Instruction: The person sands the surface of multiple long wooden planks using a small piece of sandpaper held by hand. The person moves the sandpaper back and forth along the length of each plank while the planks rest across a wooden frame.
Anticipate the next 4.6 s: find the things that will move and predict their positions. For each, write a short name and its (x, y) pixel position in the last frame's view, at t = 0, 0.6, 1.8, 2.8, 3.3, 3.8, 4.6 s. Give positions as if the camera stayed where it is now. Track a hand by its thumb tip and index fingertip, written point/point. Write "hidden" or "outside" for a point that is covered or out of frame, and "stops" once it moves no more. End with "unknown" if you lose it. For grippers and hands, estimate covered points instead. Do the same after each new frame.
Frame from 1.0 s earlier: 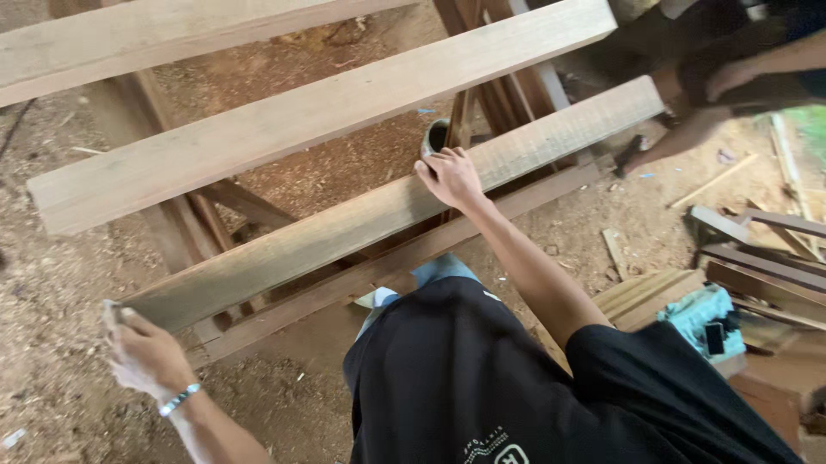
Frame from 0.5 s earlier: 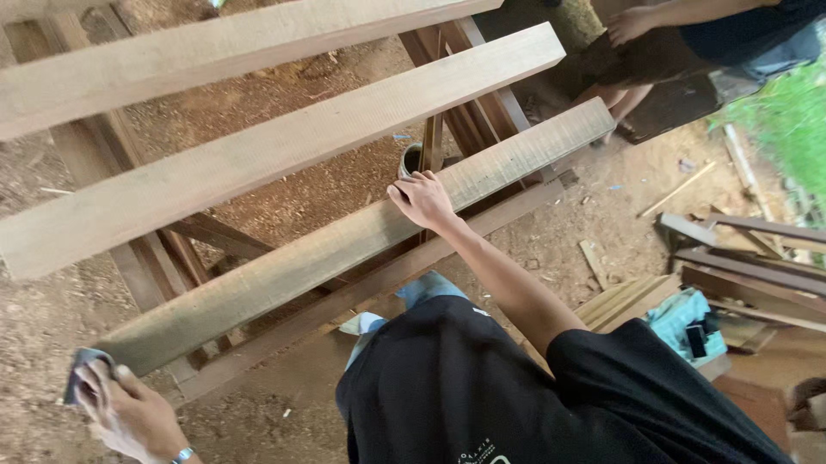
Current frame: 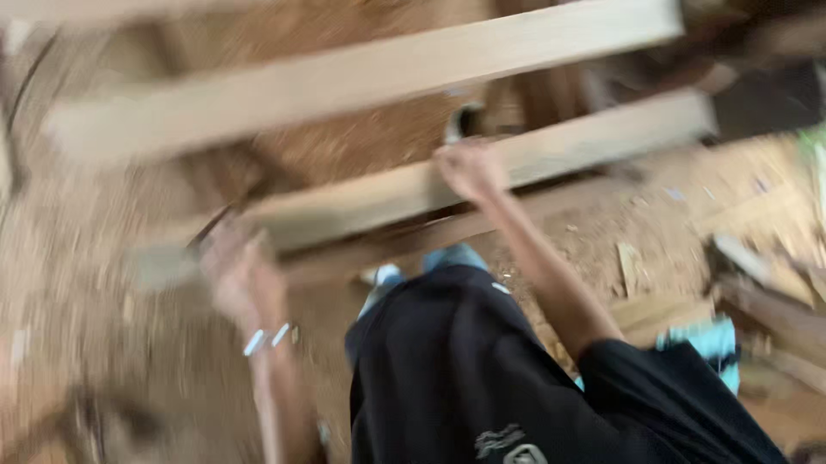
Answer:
small dark sandpaper piece: (213, 229) hidden (335, 167) (351, 178) (293, 200) (135, 299) (137, 288)
left hand: (262, 249)/(248, 235) (151, 301)/(139, 283) (349, 185)/(341, 176) (376, 189)/(366, 167) (309, 225)/(304, 201) (173, 286)/(150, 274) (172, 268)/(170, 259)
right hand: (438, 160)/(444, 162) (417, 147)/(418, 152) (383, 146)/(372, 129) (396, 136)/(378, 128) (412, 122)/(402, 121) (403, 123)/(404, 122) (410, 116)/(422, 103)

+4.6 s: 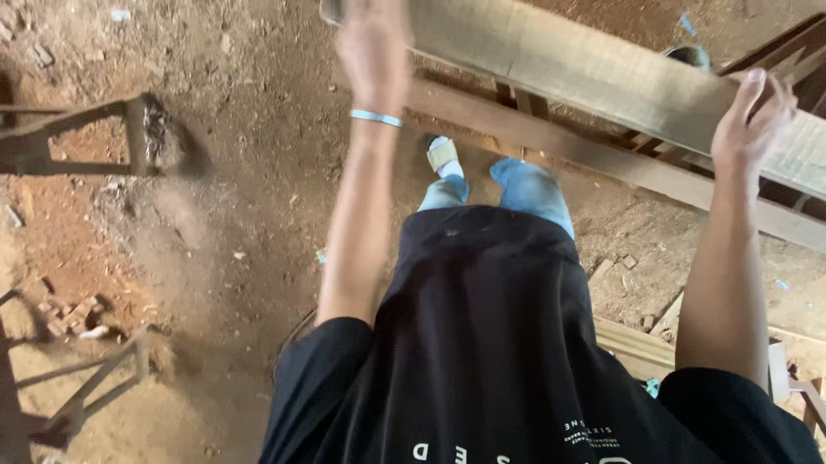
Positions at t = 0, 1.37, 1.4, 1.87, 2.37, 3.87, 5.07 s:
small dark sandpaper piece: (346, 10) (372, 23) (398, 27) (656, 135) (664, 111) (647, 117) (540, 110)
left hand: (393, 20)/(398, 9) (406, 38)/(392, 11) (436, 48)/(424, 24) (654, 177)/(670, 149) (670, 145)/(684, 133) (666, 135)/(674, 114) (569, 137)/(565, 103)
right hand: (753, 78)/(761, 73) (769, 111)/(724, 117) (770, 111)/(727, 116) (802, 131)/(759, 124) outside outside/(821, 151) outside/(808, 128)

